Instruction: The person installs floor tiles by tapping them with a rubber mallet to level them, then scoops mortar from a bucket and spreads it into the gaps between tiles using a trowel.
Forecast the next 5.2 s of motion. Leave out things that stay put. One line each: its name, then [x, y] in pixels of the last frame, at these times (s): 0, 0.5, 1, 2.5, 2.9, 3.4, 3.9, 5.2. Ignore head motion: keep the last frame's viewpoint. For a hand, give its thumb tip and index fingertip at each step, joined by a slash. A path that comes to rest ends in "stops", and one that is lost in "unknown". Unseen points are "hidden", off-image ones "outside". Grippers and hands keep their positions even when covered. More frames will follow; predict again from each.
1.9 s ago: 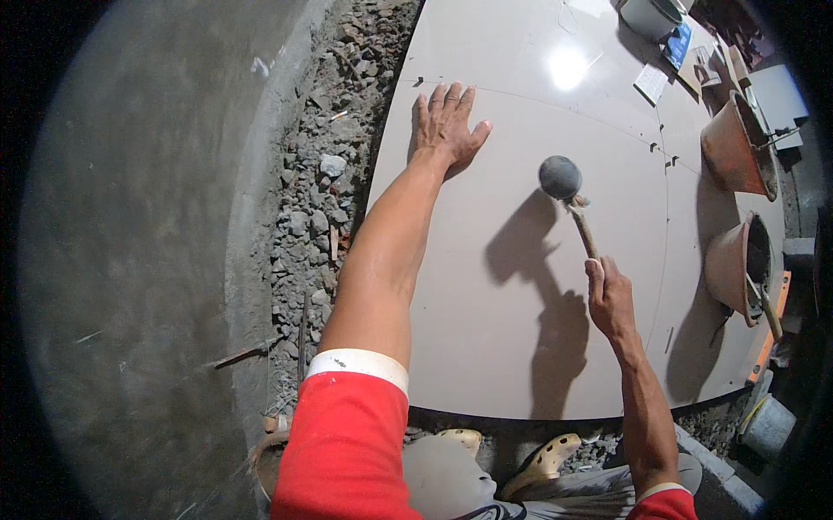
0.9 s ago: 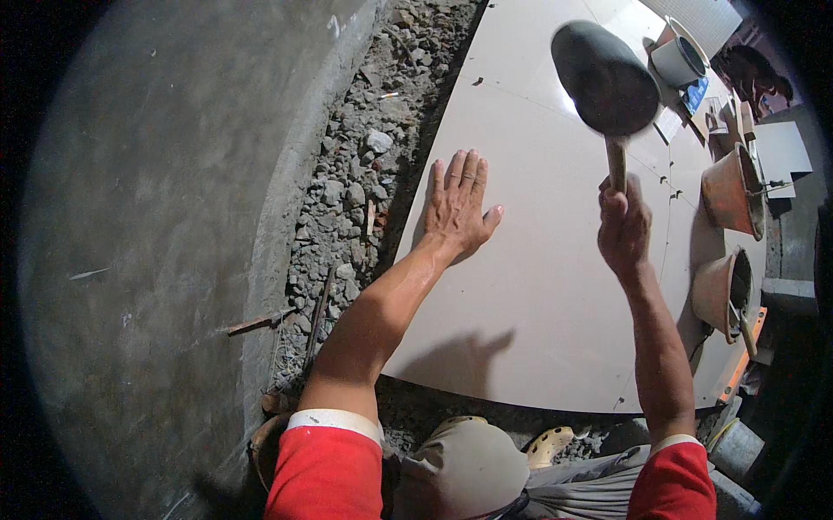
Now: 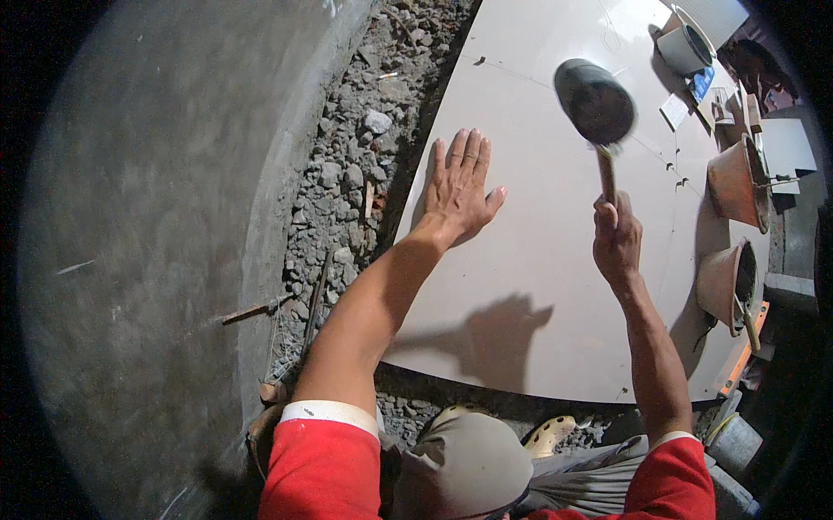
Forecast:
rubber mallet with wooden handle: [600, 123] [598, 153] [572, 139] [707, 153] [565, 197] [588, 233] [622, 220] [611, 267]
left hand: [500, 189]/[482, 139] [499, 189]/[483, 139] [501, 186]/[484, 133] [524, 105]/[519, 74] [520, 107]/[510, 76] [542, 275]/[544, 223] [550, 310]/[557, 250] unknown
right hand: [601, 203]/[599, 206] [591, 211]/[595, 216] [590, 211]/[592, 214] [658, 222]/[639, 237] [583, 257]/[586, 267] [592, 293]/[596, 302] [616, 282]/[621, 287] [574, 336]/[584, 334]

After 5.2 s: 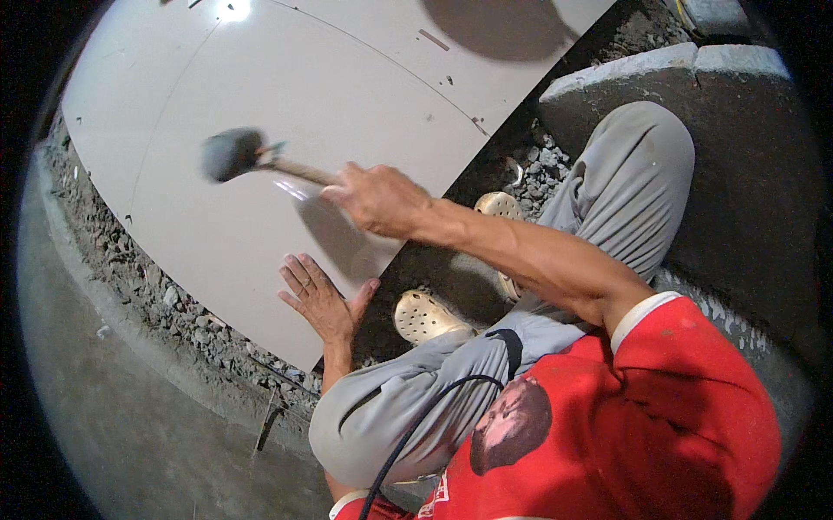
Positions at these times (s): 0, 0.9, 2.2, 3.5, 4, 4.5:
rubber mallet with wooden handle: [255, 159] [218, 214] [446, 91] [466, 145] [429, 121] [245, 195]
right hand: [323, 213]/[341, 186] [322, 247]/[338, 219] [462, 206]/[461, 216] [479, 229]/[480, 245] [460, 202]/[458, 217] [325, 228]/[335, 204]

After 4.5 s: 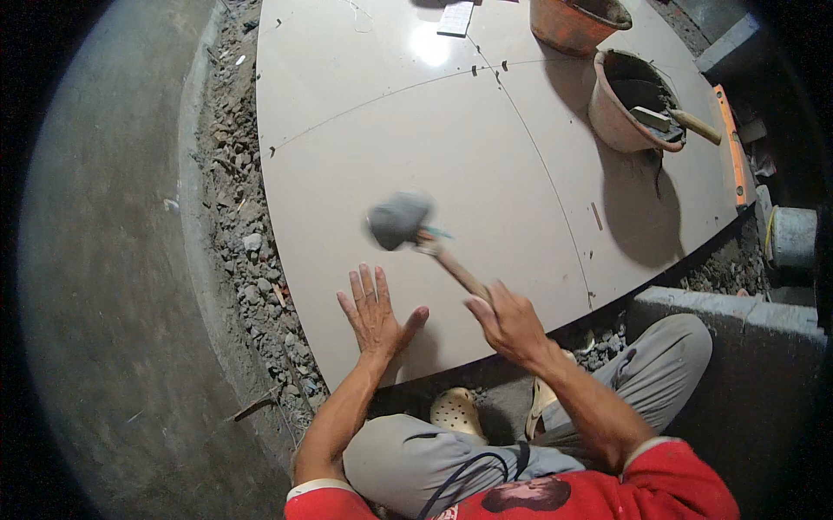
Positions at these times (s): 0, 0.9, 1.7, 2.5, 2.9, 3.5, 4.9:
rubber mallet with wooden handle: [416, 235] [389, 166] [345, 230] [297, 50] [306, 186] [291, 207] [309, 206]
left hand: [425, 314]/[374, 272] [423, 299]/[371, 260] [425, 290]/[370, 257] [422, 289]/[369, 259] [424, 295]/[372, 264] [441, 310]/[389, 286] [449, 292]/[389, 262]
right hand: [465, 307]/[477, 294] [453, 225]/[469, 215] [401, 235]/[413, 225] [357, 164]/[354, 160] [381, 223]/[391, 214] [360, 254]/[378, 245] [385, 225]/[396, 218]

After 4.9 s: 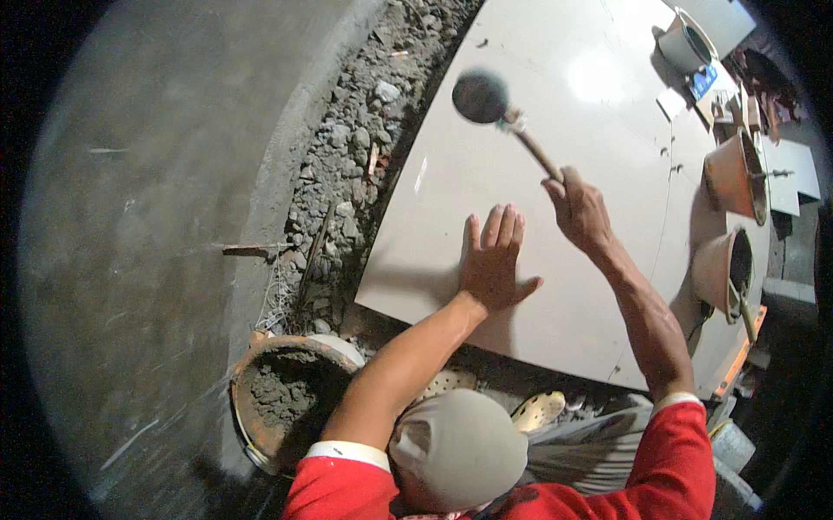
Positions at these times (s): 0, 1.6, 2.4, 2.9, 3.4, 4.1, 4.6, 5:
rubber mallet with wooden handle: [497, 112] [596, 208] [568, 244] [609, 211] [605, 207] [594, 218] [598, 206] [590, 200]
left hand: [540, 279]/[518, 215] [553, 203]/[549, 147] [594, 137]/[593, 103] [596, 133]/[596, 102] [595, 131]/[592, 101] [587, 113]/[587, 100] [543, 98]/[537, 73] [523, 88]/[516, 60]
right hand: [549, 187]/[557, 189] [602, 272]/[610, 280] [615, 280]/[625, 280] [626, 265]/[639, 266] [618, 270]/[625, 275] [613, 273]/[619, 276] [610, 268]/[616, 268] [614, 243]/[621, 238]

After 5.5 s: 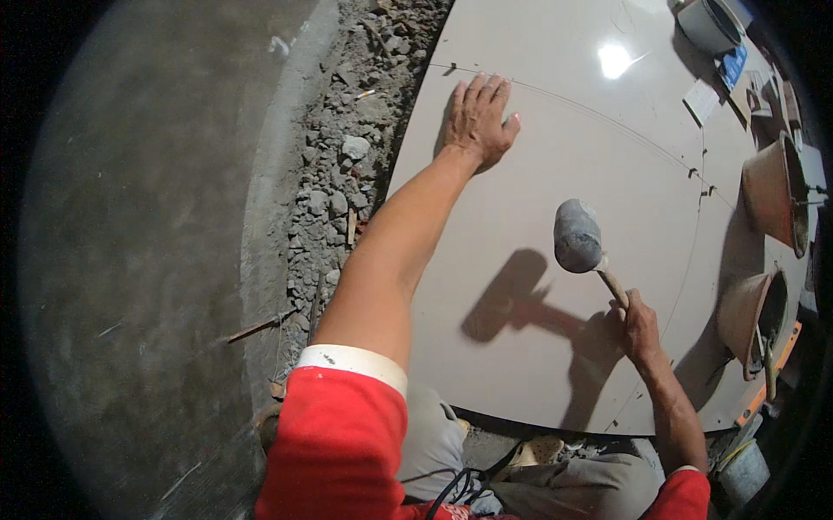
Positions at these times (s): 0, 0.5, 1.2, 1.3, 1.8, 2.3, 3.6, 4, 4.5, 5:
rubber mallet with wooden handle: [587, 251] [542, 328] [557, 377] [550, 392] [544, 406] [581, 402] [496, 352] [513, 333] [490, 343] [498, 281]
left hand: [515, 119]/[502, 82] [494, 130]/[480, 94] [481, 381]/[524, 308] [490, 388]/[532, 316] [490, 379]/[532, 306] [568, 386]/[601, 357] [400, 324]/[427, 258] [409, 322]/[438, 253] [393, 323]/[421, 257] [392, 325]/[417, 257]
right hand: [613, 307]/[622, 304] [557, 400]/[568, 397] [556, 431]/[563, 420] [556, 444]/[565, 425] [559, 438]/[574, 431] [557, 449]/[560, 443] [550, 405]/[564, 385] [564, 386]/[580, 371] [537, 377]/[548, 364] [544, 345]/[558, 341]

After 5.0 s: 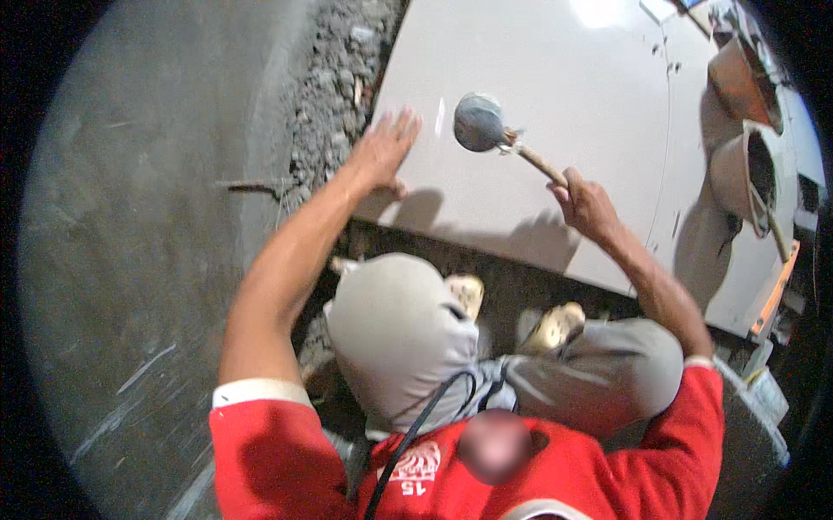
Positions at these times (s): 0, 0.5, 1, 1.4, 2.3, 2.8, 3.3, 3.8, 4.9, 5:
rubber mallet with wooden handle: [497, 134] [499, 126] [545, 128] [537, 160] [528, 168] [567, 147] [586, 122] [569, 126] [598, 124] [603, 125]
left hand: [396, 195]/[420, 121] [416, 213]/[432, 131] [414, 215]/[427, 129] [455, 113]/[458, 71] [580, 43]/[576, 16] [583, 43]/[580, 20] [582, 41]/[579, 19] [569, 33]/[567, 17] [506, 18]/outside [499, 10]/outside
right hand: [552, 194]/[565, 192] [560, 193]/[575, 186] [583, 186]/[596, 192] [579, 216]/[594, 218] [573, 227]/[590, 231] [618, 189]/[631, 194] [613, 184]/[626, 196] [597, 187]/[615, 200] [622, 180]/[631, 189] [625, 178]/[634, 188]

